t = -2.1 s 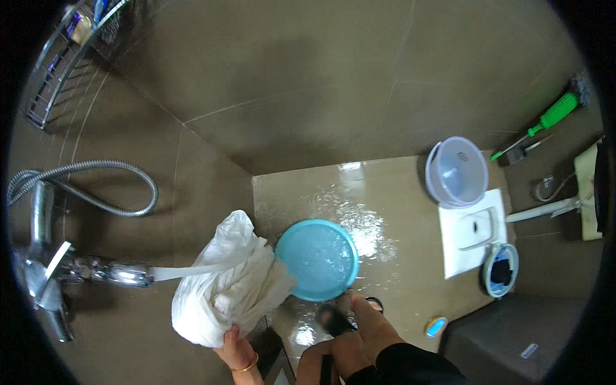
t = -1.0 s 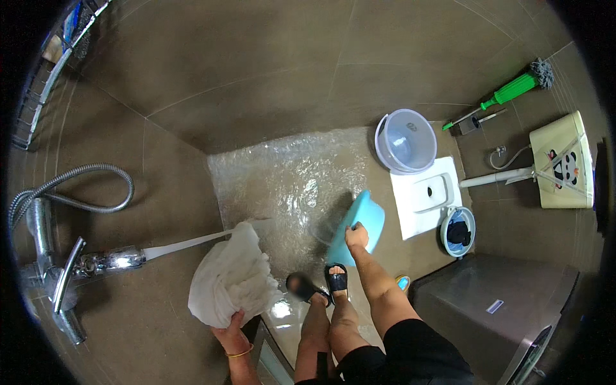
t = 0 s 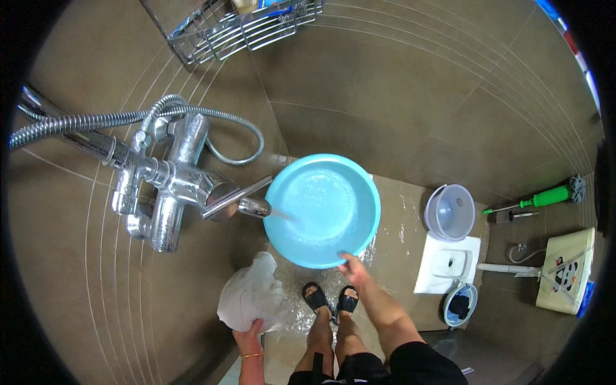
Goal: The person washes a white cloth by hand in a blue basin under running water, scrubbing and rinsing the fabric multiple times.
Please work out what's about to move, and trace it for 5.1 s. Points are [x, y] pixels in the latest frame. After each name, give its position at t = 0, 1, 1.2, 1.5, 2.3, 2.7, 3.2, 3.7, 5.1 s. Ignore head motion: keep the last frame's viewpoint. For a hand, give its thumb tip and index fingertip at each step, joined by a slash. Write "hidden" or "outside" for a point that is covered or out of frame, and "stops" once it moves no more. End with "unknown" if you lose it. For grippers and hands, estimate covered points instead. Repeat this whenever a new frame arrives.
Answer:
blue plastic basin: [322, 211] [340, 204] [367, 192] [385, 195] [316, 222] stops
white cloth: [252, 295] [257, 285] [260, 281] [264, 277] [290, 277] [313, 250] [304, 223] [290, 235] [283, 232]
left hand: [262, 321]/[245, 310] [265, 316]/[250, 302] [265, 315]/[250, 298] [267, 315]/[249, 298] [282, 293]/[274, 280] [293, 216]/[296, 214] [283, 223]/[284, 214] [264, 226]/[273, 221] [252, 246]/[255, 233]
right hand: [340, 253]/[340, 250] [351, 236]/[360, 228] [375, 219]/[378, 212] [383, 210]/[388, 209] [325, 251]/[325, 253] [340, 249]/[328, 255] [307, 209]/[292, 214] [266, 223]/[273, 212] [305, 246]/[305, 199]

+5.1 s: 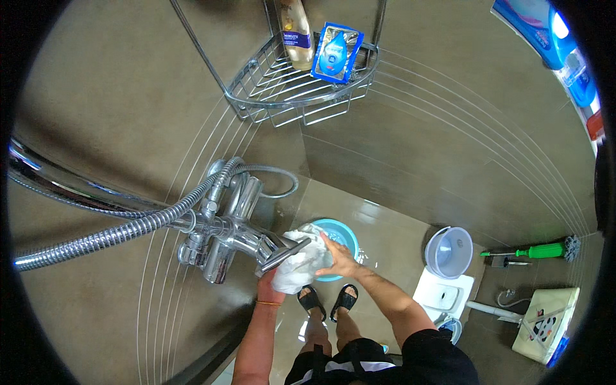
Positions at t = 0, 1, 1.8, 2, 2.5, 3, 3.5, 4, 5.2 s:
white cloth: [302, 258] [315, 252] [312, 256] [326, 248] [303, 260] [328, 246] [303, 253] [324, 239] [311, 253]
left hand: [276, 268]/[279, 256] [282, 245]/[289, 238] [323, 242]/[314, 241] [323, 243]/[321, 240] [296, 227]/[300, 217] [325, 244]/[320, 230] [287, 222]/[295, 214] [305, 228]/[311, 222] [280, 243]/[292, 237]
right hand: [318, 272]/[325, 231] [341, 226]/[318, 229] [320, 230]/[311, 236] [322, 230]/[312, 229] [305, 243]/[295, 242] [323, 229]/[312, 230] [310, 234]/[300, 236] [325, 227]/[312, 231] [346, 271]/[323, 275]

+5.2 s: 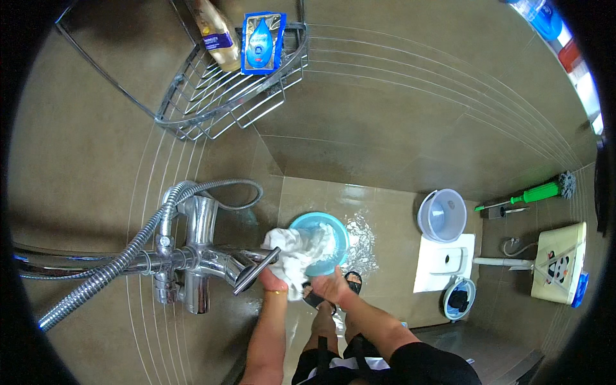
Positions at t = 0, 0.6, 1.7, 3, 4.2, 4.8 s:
white cloth: [296, 254] [295, 239] [288, 240] [295, 266] [309, 263] [309, 241]
left hand: [262, 252]/[273, 243] [296, 282]/[271, 253] [302, 255]/[295, 252] [256, 281]/[267, 286] [308, 268]/[308, 258] [307, 257]/[288, 244]
right hand: [338, 262]/[316, 273] [278, 231]/[272, 232] [285, 237]/[282, 235] [271, 283]/[277, 265] [333, 252]/[309, 258] [320, 233]/[305, 230]

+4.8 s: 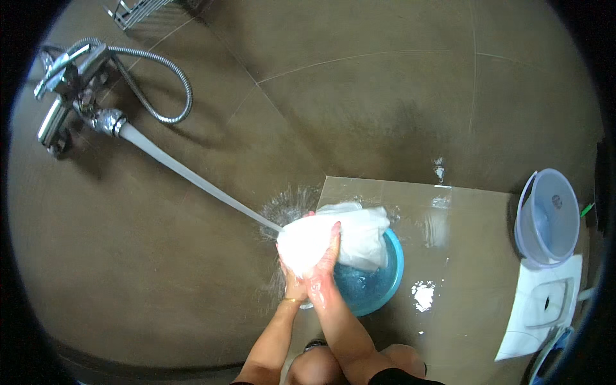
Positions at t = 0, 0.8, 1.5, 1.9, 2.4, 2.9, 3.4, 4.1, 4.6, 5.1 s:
white cloth: [325, 243] [324, 268] [304, 272] [323, 265] [357, 267] [343, 283] [353, 300] [353, 283] [360, 294] [353, 300]
left hand: [323, 275]/[296, 246] [341, 305]/[338, 290] [264, 338]/[264, 316] [307, 292]/[299, 261] [340, 283]/[335, 254] [333, 287]/[331, 272] [353, 269]/[340, 259] [328, 260]/[322, 245] [358, 270]/[346, 252] [348, 277]/[345, 263]
right hand: [338, 225]/[312, 215] [324, 241]/[311, 242] [278, 257]/[275, 260] [281, 264]/[287, 261] [343, 286]/[361, 283] [325, 312]/[324, 296] [375, 272]/[396, 268] [389, 263]/[395, 253] [363, 268]/[359, 252] [351, 264]/[351, 259]

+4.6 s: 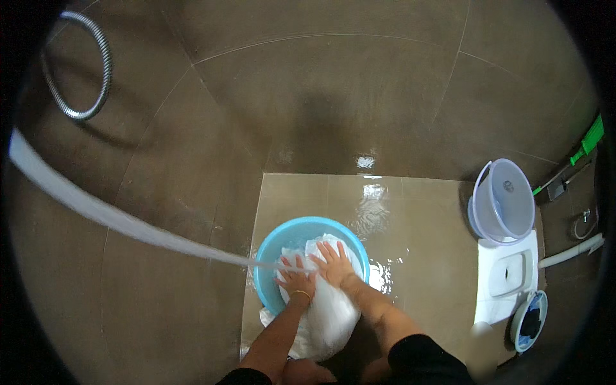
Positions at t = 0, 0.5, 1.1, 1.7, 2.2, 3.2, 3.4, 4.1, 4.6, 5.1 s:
white cloth: [320, 298] [311, 304] [312, 292] [295, 281] [308, 290] [260, 322] [261, 311] [309, 304] stops
left hand: [311, 273]/[294, 257] [299, 280]/[293, 267] [294, 278]/[307, 284] [279, 286]/[280, 259] [293, 314]/[258, 287] [251, 369]/[225, 323] [249, 375]/[225, 332] [302, 276]/[298, 254] [310, 291]/[305, 268] [312, 290]/[306, 272]
right hand: [318, 271]/[310, 255] [300, 267]/[299, 262] [313, 289]/[324, 273] [286, 320]/[283, 289] [330, 324]/[335, 321] [276, 283]/[263, 286] [281, 261]/[269, 262] [318, 259]/[322, 238] [314, 287]/[314, 267] [315, 285]/[314, 266]

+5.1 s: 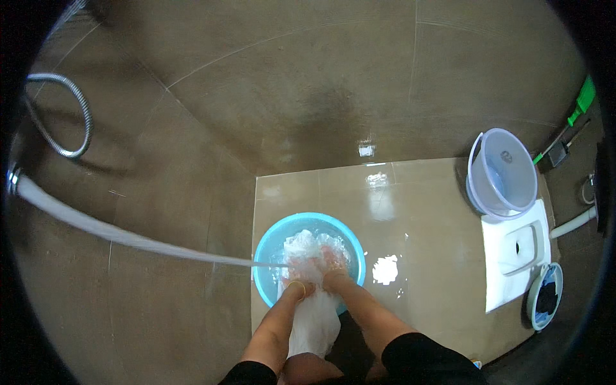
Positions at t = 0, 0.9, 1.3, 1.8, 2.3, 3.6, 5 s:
white cloth: [314, 294] [317, 295] [314, 306] [311, 309] [308, 308] [310, 301] [308, 308]
left hand: [315, 284]/[308, 266] [320, 262]/[312, 248] [309, 271]/[310, 253] [335, 297]/[336, 278] [322, 266]/[313, 266] [313, 269]/[305, 247] [309, 288]/[307, 263]
right hand: [317, 279]/[315, 260] [329, 266]/[338, 250] [324, 282]/[326, 267] [346, 248]/[319, 248] [312, 260]/[298, 253] [325, 270]/[339, 255] [308, 283]/[310, 261]

